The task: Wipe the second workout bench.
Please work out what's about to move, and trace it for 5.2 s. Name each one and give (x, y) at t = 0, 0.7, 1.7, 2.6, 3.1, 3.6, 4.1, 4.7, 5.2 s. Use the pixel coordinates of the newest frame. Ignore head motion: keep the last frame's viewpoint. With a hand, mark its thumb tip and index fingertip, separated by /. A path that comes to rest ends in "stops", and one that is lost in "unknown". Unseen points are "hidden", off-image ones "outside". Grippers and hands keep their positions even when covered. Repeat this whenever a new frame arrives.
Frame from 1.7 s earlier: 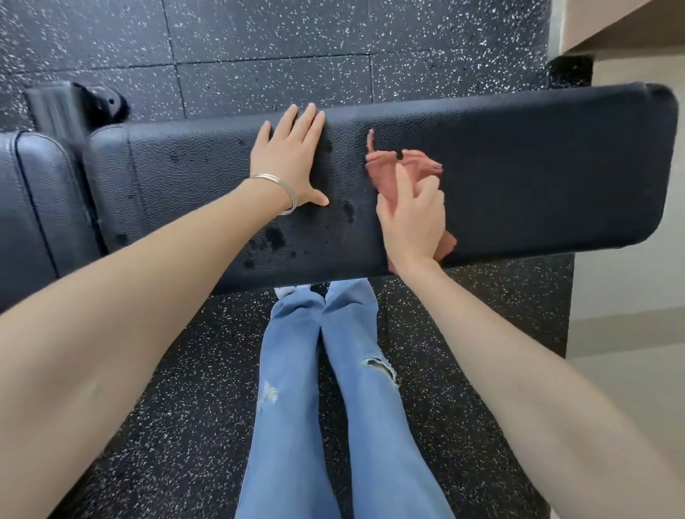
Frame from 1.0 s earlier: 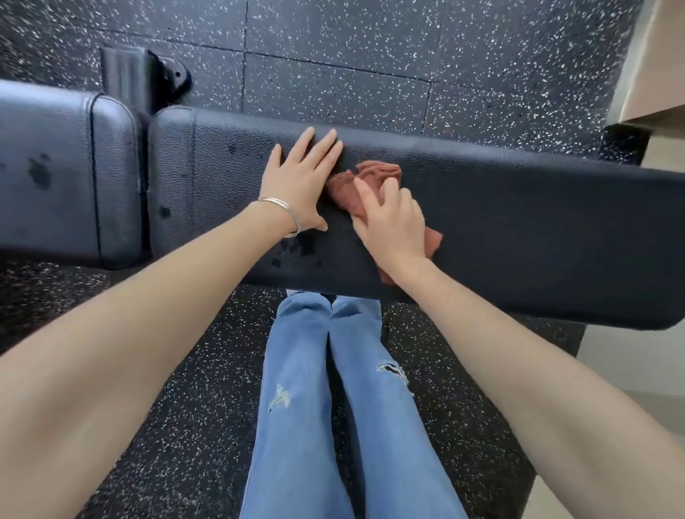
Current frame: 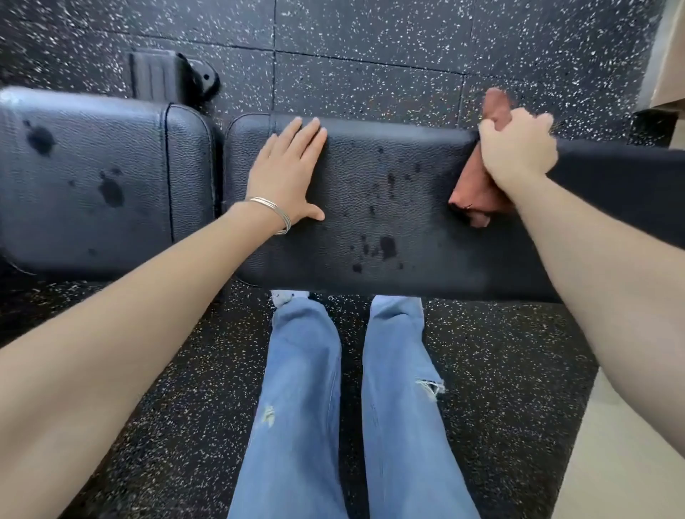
reddish-brown towel: (487, 166) (465, 181) (371, 250) (389, 261) (288, 231) (310, 193) (298, 141) (350, 147) (256, 211)
left hand: (321, 216)/(319, 125) (296, 213)/(288, 130) (292, 213)/(296, 162) (274, 226)/(277, 178) (212, 202)/(204, 136) (218, 200)/(221, 129) (218, 204)/(203, 115) (216, 208)/(204, 106) (192, 227)/(176, 123)
right hand: (493, 119)/(513, 121) (467, 159)/(498, 152) (357, 269)/(360, 236) (377, 262)/(392, 234) (269, 232)/(281, 199) (293, 189)/(312, 159) (278, 111)/(297, 93) (330, 107)/(355, 106) (240, 232)/(243, 199)

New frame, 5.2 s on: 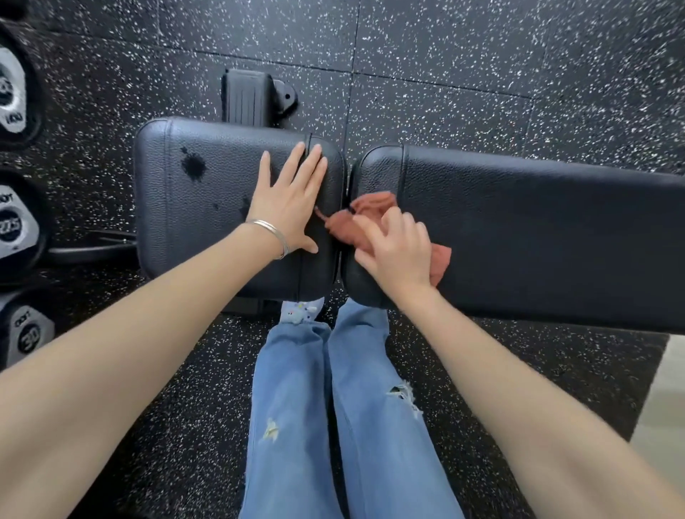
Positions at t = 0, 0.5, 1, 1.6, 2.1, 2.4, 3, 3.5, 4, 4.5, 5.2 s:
reddish-brown towel: (380, 235) (387, 250) (389, 180) (389, 278) (414, 183) (390, 272) (304, 222) (302, 262) (256, 233) (295, 158) (299, 149)
left hand: (317, 248)/(319, 153) (316, 248)/(321, 155) (316, 248)/(322, 153) (311, 273)/(310, 195) (313, 285)/(308, 209) (314, 286)/(308, 208) (212, 272)/(194, 194) (201, 274)/(184, 193) (193, 268)/(183, 194) stops
right hand: (363, 254)/(368, 224) (370, 254)/(386, 225) (376, 149)/(398, 129) (378, 291)/(385, 262) (407, 154)/(430, 130) (374, 277)/(386, 251) (288, 197)/(311, 172) (294, 255)/(309, 229) (249, 254)/(242, 220) (276, 140)/(295, 113) (279, 120)/(300, 101)

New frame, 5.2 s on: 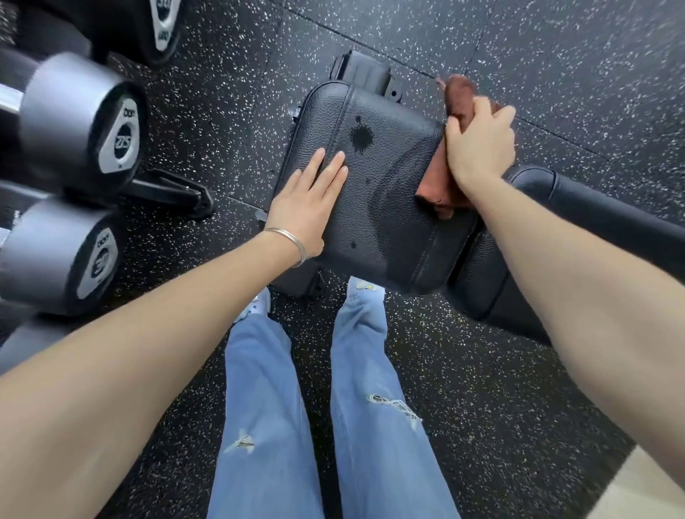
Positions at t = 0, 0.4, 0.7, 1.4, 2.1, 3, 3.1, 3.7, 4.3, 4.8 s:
reddish-brown towel: (455, 150) (398, 191) (397, 122) (357, 140) (319, 154) (337, 213) (359, 161) (342, 238) (362, 270) (377, 189)
left hand: (316, 234)/(340, 161) (323, 241)/(325, 157) (323, 240)/(323, 156) (289, 230)/(302, 176) (235, 218)/(243, 184) (250, 198)/(250, 155) (264, 196)/(264, 154) (231, 178)/(286, 147) (281, 164)/(311, 135) (317, 179)/(321, 121)
right hand: (454, 118)/(474, 106) (380, 178)/(399, 148) (385, 100)/(406, 82) (336, 126)/(354, 97) (291, 149)/(307, 122) (328, 228)/(325, 196) (338, 151)/(345, 118) (327, 251)/(331, 220) (346, 275)/(342, 267) (355, 185)/(370, 157)

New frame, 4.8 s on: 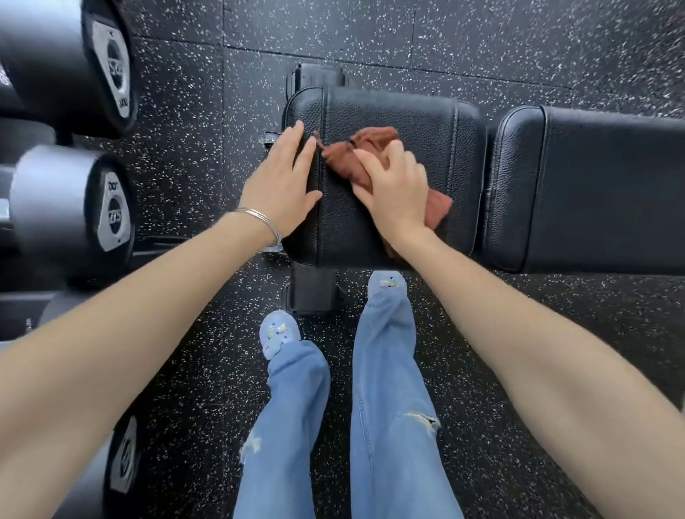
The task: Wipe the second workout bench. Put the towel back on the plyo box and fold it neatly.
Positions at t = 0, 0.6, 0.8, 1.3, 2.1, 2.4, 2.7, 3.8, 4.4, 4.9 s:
reddish-brown towel: (380, 177) (456, 126) (418, 117) (520, 136) (453, 218) (477, 278) (660, 376) hidden hidden outside
left hand: (319, 185)/(306, 128) (352, 182)/(342, 118) (351, 184)/(340, 118) (363, 178)/(347, 120) (394, 204)/(390, 149) (362, 284)/(355, 216) (377, 481)/(327, 362) unknown
right hand: (357, 180)/(362, 148) (440, 93)/(453, 83) (392, 86)/(405, 74) (496, 119)/(505, 108) (433, 217)/(441, 186) (452, 280)/(451, 244) (583, 398)/(575, 303) unknown

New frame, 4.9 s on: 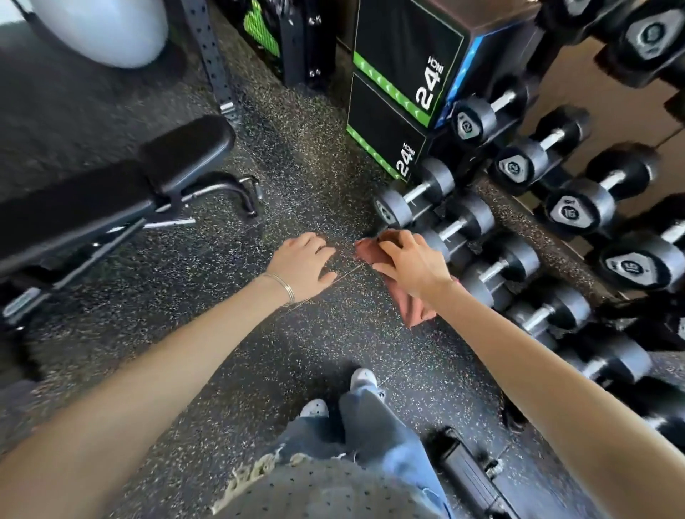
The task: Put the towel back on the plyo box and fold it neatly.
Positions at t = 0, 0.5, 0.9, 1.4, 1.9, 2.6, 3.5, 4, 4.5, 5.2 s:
reddish-brown towel: (402, 276) (387, 175) (376, 130) (351, 73) (361, 45) (404, 13) outside outside outside outside
left hand: (335, 270)/(332, 243) (325, 177)/(321, 157) (322, 129)/(316, 115) (303, 63)/(305, 54) (317, 41)/(320, 35) outside outside outside outside outside
right hand: (374, 264)/(382, 247) (364, 166)/(370, 158) (355, 120)/(361, 117) (335, 60)/(345, 60) (348, 32)/(357, 36) (395, 0)/(401, 3) outside outside outside outside

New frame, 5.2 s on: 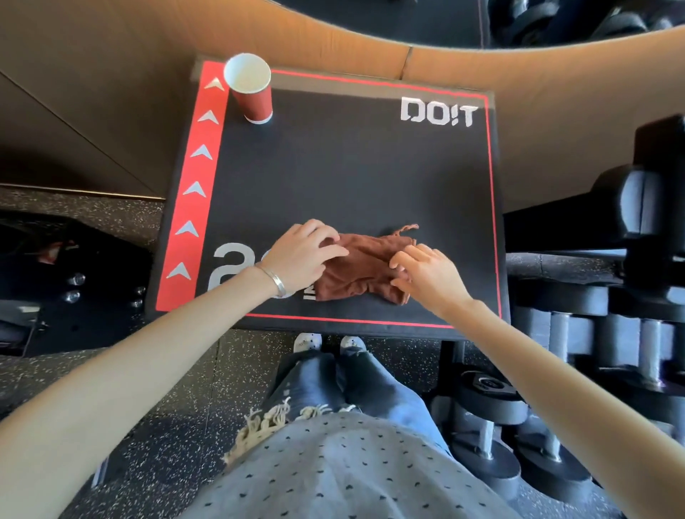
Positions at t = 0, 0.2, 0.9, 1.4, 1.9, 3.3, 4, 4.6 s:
reddish-brown towel: (362, 268) (360, 263) (373, 236) (365, 213) (366, 209) (370, 219) stops
left hand: (317, 260)/(343, 252) (325, 310)/(335, 279) (335, 217)/(342, 213) (335, 212)/(345, 195) (326, 249)/(337, 235) (345, 182)/(337, 174) (346, 183)/(355, 187) (336, 242)/(347, 197)
right hand: (397, 282)/(396, 267) (382, 303)/(380, 273) (416, 225)/(404, 214) (404, 229)/(391, 218) (392, 250)/(383, 234) (401, 204)/(406, 188) (405, 194)/(393, 188) (400, 242)/(391, 212)

